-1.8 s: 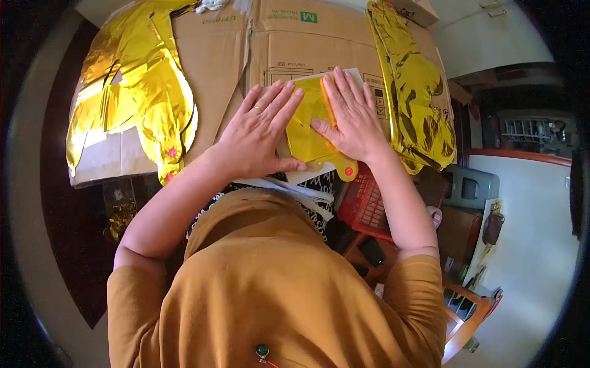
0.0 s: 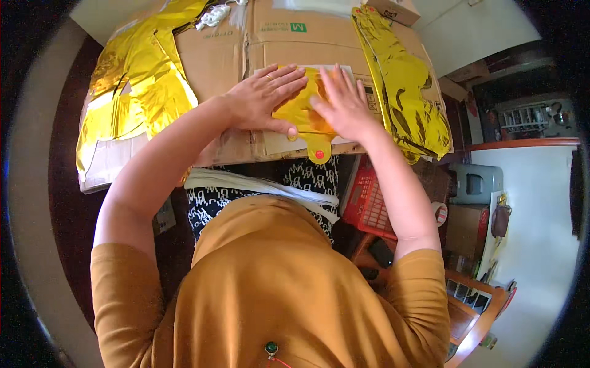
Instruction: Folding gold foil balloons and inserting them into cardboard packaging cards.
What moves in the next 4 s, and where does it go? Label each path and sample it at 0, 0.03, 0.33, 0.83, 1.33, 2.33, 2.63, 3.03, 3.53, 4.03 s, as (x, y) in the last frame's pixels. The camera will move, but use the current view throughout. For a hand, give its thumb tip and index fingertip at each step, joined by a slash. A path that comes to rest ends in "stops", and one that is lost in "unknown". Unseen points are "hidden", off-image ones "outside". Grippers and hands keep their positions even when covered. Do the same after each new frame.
folded gold foil balloon: (309, 103) (309, 103) (310, 104) (312, 104) (315, 100) (320, 95) (320, 93) (322, 90) (311, 92) (308, 96)
left hand: (291, 127)/(303, 77) (293, 124)/(303, 76) (296, 93)/(303, 71) (294, 90)/(301, 69) (286, 101)/(302, 84) (296, 81)/(298, 74) (295, 83)/(297, 75) (293, 94)/(306, 80) (299, 110)/(309, 93) (303, 114)/(313, 98)
right hand: (313, 97)/(328, 64) (318, 93)/(332, 62) (345, 139)/(340, 118) (337, 128)/(334, 112) (351, 123)/(354, 102) (334, 105)/(347, 91) (313, 118)/(314, 106) (315, 115)/(317, 98) (287, 40)/(286, 39) (244, 7)/(258, 2)

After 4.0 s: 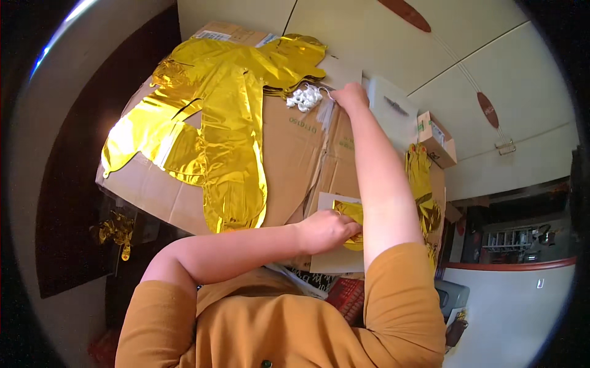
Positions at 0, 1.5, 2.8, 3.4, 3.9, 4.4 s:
folded gold foil balloon: (352, 224) (364, 225) stops
small coil of white string: (316, 93) (374, 178) (372, 181) (359, 180) (368, 247) hidden
left hand: (342, 237)/(355, 227) (339, 232)/(360, 222) (347, 231)/(361, 222) (349, 231)/(363, 223) (348, 226)/(362, 217) (345, 221)/(359, 213)
right hand: (332, 95)/(344, 94) (380, 178)/(385, 171) (381, 189)/(379, 165) (362, 176)/(359, 171) (373, 250)/(374, 246) (365, 251)/(366, 238)

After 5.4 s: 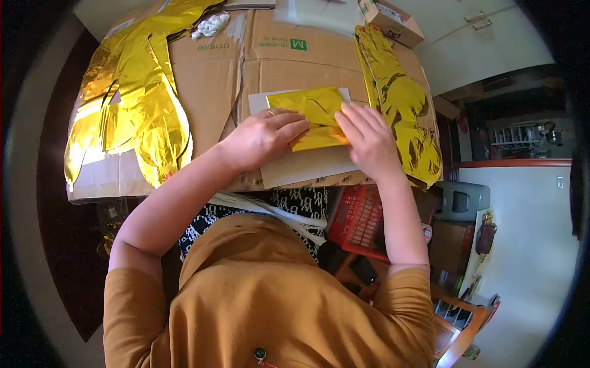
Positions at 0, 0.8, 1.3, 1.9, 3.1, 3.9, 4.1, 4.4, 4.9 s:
folded gold foil balloon: (310, 119) (304, 135) (301, 143) (302, 125) (309, 125) (309, 125) (309, 125) (302, 169) (304, 174)
cardboard packaging card: (304, 137) (303, 136) (303, 143) (304, 127) (306, 129) (306, 129) (306, 129) (300, 167) (302, 170)
clear plastic bag with warning text: hidden hidden hidden hidden (320, 11) (310, 31) (298, 52) (296, 84) (296, 102)
left hand: (291, 140)/(305, 120) (294, 153)/(295, 97) (291, 173)/(291, 109) (290, 145)/(289, 88) (287, 56)/(293, 20) (280, 26)/(298, 14) (272, 38)/(285, 26) (275, 72)/(278, 62) (277, 95)/(272, 92)
right hand: (351, 132)/(343, 114) (311, 127)/(320, 96) (308, 144)/(328, 107) (307, 124)/(325, 88) (329, 10)/(332, 11) (318, 20)/(325, 24) (313, 88)/(318, 81) (310, 142)/(316, 121) (318, 195)/(316, 178)

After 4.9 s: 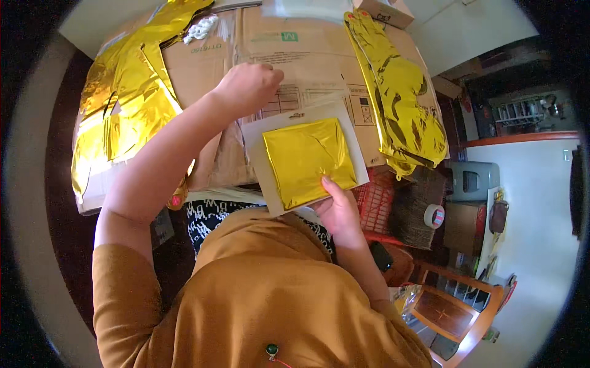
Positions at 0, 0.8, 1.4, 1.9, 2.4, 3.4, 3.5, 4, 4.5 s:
folded gold foil balloon: (309, 162) (327, 161) (315, 157) (277, 189) (273, 232) (286, 160) stops
cardboard packaging card: (306, 158) (324, 157) (314, 151) (275, 181) (275, 223) (280, 170) (282, 166) (278, 159) (280, 158)
clear plastic bag with warning text: (293, 92) (295, 103) (301, 108) (260, 122) (275, 185) (282, 166) (284, 164) stops
left hand: (273, 87)/(268, 85) (285, 108)/(278, 102) (292, 126)/(301, 115) (173, 135)/(179, 119) (236, 203)/(247, 193) (256, 228)/(225, 159) (257, 222)/(227, 161) (250, 213)/(234, 173) (254, 211)/(239, 177)
right hand: (325, 182)/(322, 165) (342, 175)/(345, 153) (322, 175)/(322, 158) (292, 210)/(287, 204) (364, 199)/(343, 174) (328, 213)/(323, 180) (328, 211)/(324, 184) (326, 211)/(322, 192) (324, 200)/(324, 182)

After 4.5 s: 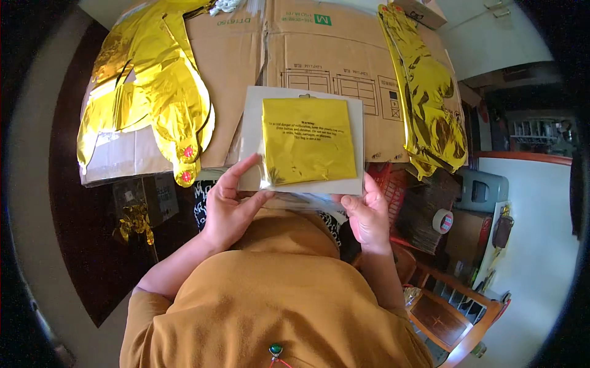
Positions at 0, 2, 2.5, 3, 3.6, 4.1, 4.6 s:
folded gold foil balloon: (309, 141) (317, 112) (315, 107) (318, 107) (318, 107) (316, 98) (314, 104)
cardboard packaging card: (303, 142) (317, 110) (319, 107) (319, 107) (320, 106) (320, 97) (316, 103)
clear plastic bag with warning text: (303, 144) (317, 113) (318, 108) (319, 108) (320, 108) (319, 100) (315, 106)
left hand: (270, 194)/(256, 157) (298, 167)/(302, 157) (341, 156)/(362, 150) (342, 156)/(366, 152) (340, 155)/(363, 149) (341, 143)/(355, 137) (308, 161)/(317, 159)
right hand: (345, 191)/(345, 172) (358, 180)/(363, 173) (380, 166)/(383, 151) (378, 164)/(383, 163) (373, 168)/(382, 165) (338, 216)/(343, 214) (352, 152)/(358, 149)

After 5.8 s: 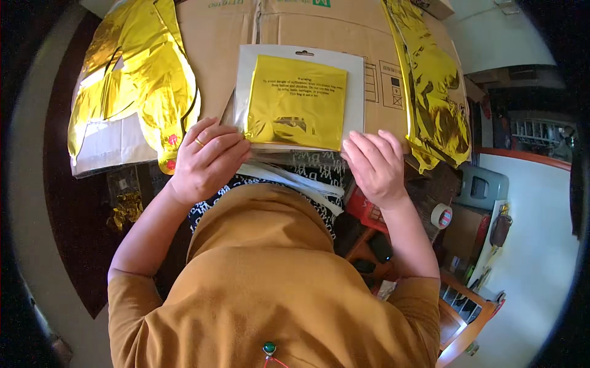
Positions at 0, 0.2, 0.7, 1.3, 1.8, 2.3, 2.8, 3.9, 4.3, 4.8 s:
folded gold foil balloon: (297, 103) (295, 102) (297, 98) (301, 101) (300, 101) (300, 99) (305, 116) (304, 117) (304, 114) (300, 111)
cardboard packaging card: (300, 99) (298, 99) (300, 94) (303, 98) (302, 96) (301, 95) (307, 113) (308, 112) (308, 108) (304, 105)
clear plastic bag with warning text: (300, 101) (298, 100) (300, 94) (303, 98) (302, 96) (301, 95) (307, 113) (308, 112) (308, 108) (304, 105)
left hand: (242, 152)/(247, 142) (239, 146)/(234, 140) (262, 150)/(270, 114) (307, 156)/(320, 117) (305, 150)/(317, 114) (306, 150)/(316, 112) (306, 168)/(322, 133) stops
right hand: (347, 155)/(347, 141) (350, 146)/(357, 143) (355, 133)/(377, 121) (359, 142)/(368, 131) (357, 141)/(369, 133) (358, 146)/(367, 133) (361, 164)/(373, 153) (363, 158)/(369, 158) (365, 154)/(373, 148) (368, 140)/(371, 140)

